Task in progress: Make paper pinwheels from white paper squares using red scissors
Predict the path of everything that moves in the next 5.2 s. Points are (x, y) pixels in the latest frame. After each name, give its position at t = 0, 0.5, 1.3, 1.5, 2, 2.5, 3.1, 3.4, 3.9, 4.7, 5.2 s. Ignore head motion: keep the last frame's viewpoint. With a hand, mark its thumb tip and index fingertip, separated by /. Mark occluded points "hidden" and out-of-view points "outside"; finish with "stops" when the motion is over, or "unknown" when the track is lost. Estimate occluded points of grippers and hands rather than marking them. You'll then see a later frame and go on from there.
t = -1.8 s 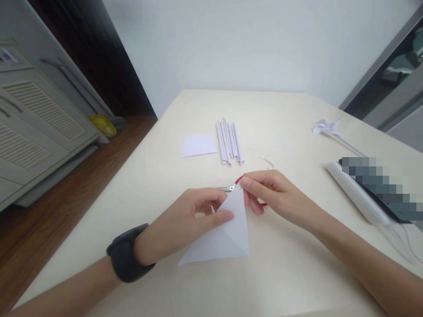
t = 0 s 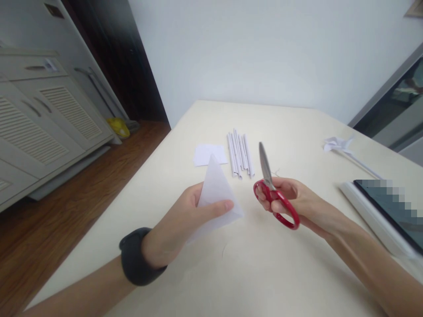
folded white paper triangle: (216, 195) (211, 191) (209, 189) (207, 187) (209, 188) (209, 190) (207, 193) stops
red-handled scissors: (271, 190) (267, 195) (266, 201) (252, 212) (252, 217) stops
left hand: (239, 202)/(236, 199) (231, 190)/(234, 189) (224, 187)/(230, 187) (222, 183)/(229, 179) (225, 187)/(229, 184) (223, 191)/(228, 183) (223, 192)/(227, 181) (224, 194)/(229, 189) (224, 194)/(229, 188) (224, 195)/(231, 183) (224, 191)/(229, 183)
right hand: (267, 206)/(264, 198) (271, 192)/(262, 216) (277, 196)/(250, 216) (252, 219)/(248, 229) (242, 223)/(244, 235) (239, 229)/(244, 239) (239, 227)/(248, 241) (240, 223)/(250, 241) (238, 226)/(249, 240) (238, 225)/(252, 248) (236, 228)/(253, 246)

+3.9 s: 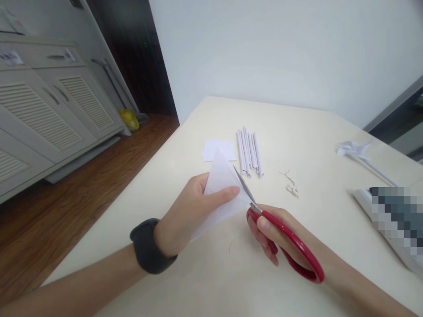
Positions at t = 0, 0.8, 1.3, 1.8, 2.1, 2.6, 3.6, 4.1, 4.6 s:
folded white paper triangle: (221, 189) (222, 189) (221, 189) (223, 197) (228, 207) stops
left hand: (239, 190)/(243, 185) (239, 191)/(244, 179) (240, 187)/(243, 180) (239, 187)/(244, 175) (242, 196)/(246, 194) (242, 196)/(247, 194) (242, 199)/(250, 188) (241, 188)/(248, 180) (241, 190)/(248, 178)
right hand: (252, 224)/(262, 241) (251, 223)/(264, 249) (249, 227)/(266, 247) (255, 222)/(266, 245) (254, 224)/(268, 245) (253, 225)/(268, 247) (250, 225)/(266, 248) (249, 227)/(266, 247) (254, 221)/(269, 249)

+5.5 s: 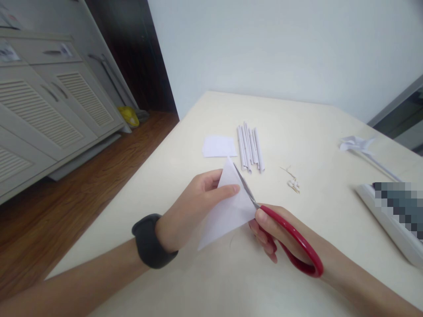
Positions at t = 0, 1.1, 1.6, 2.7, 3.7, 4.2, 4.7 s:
folded white paper triangle: (228, 207) (228, 207) (226, 210) (231, 216) (232, 214) (237, 220) (236, 220)
left hand: (243, 184)/(250, 172) (238, 189)/(249, 173) (242, 186)/(249, 177) (243, 186)/(252, 180) (239, 183)/(245, 189) (244, 185)/(238, 196) (239, 189)/(237, 196)
right hand: (253, 212)/(274, 242) (252, 217)/(268, 245) (248, 224)/(267, 244) (255, 216)/(270, 248) (249, 224)/(268, 241) (257, 218)/(276, 246) (257, 216)/(270, 248)

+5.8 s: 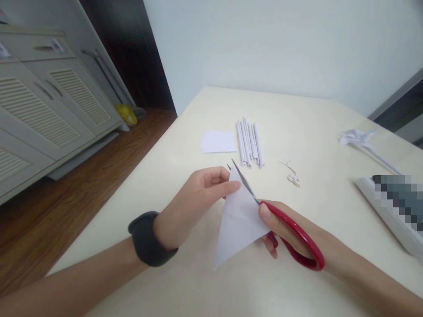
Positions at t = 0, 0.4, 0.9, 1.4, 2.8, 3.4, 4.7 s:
folded white paper triangle: (239, 220) (239, 220) (238, 221) (240, 224) (245, 227) stops

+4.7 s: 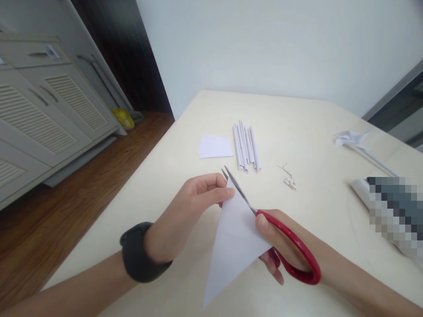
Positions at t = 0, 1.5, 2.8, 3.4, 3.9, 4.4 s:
folded white paper triangle: (235, 240) (255, 206) (262, 207) (229, 177) (198, 167) (195, 164)
red-handled scissors: (262, 215) (286, 182) (299, 174) (302, 177) (282, 204) (269, 221)
left hand: (237, 187)/(228, 202) (261, 228)/(271, 210) (265, 249)/(272, 244) (251, 214)/(252, 220) (237, 187)/(237, 215) (237, 185)/(228, 218)
right hand: (252, 224)/(264, 257) (272, 195)/(277, 206) (285, 188)/(286, 194) (301, 171)/(292, 197) (284, 201)/(270, 231) (264, 230)/(269, 254)

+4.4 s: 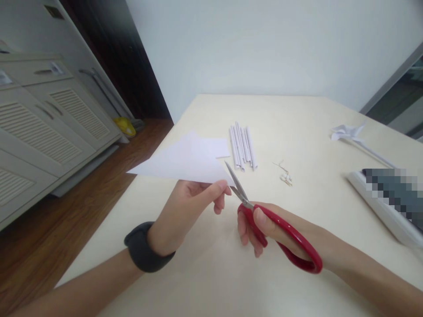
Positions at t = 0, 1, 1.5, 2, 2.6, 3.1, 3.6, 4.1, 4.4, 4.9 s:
folded white paper triangle: (186, 164) (188, 173) (188, 174) (190, 174) (188, 173) (188, 174) (188, 173) (185, 172) (187, 173) (183, 179)
left hand: (226, 181)/(218, 211) (230, 189)/(220, 214) (230, 191)/(217, 218) (231, 191)/(220, 216) (233, 191)/(227, 212) (232, 190)/(231, 210) (232, 189)/(220, 218) (230, 189)/(227, 212) (228, 185)/(220, 214) (228, 188)/(212, 218)

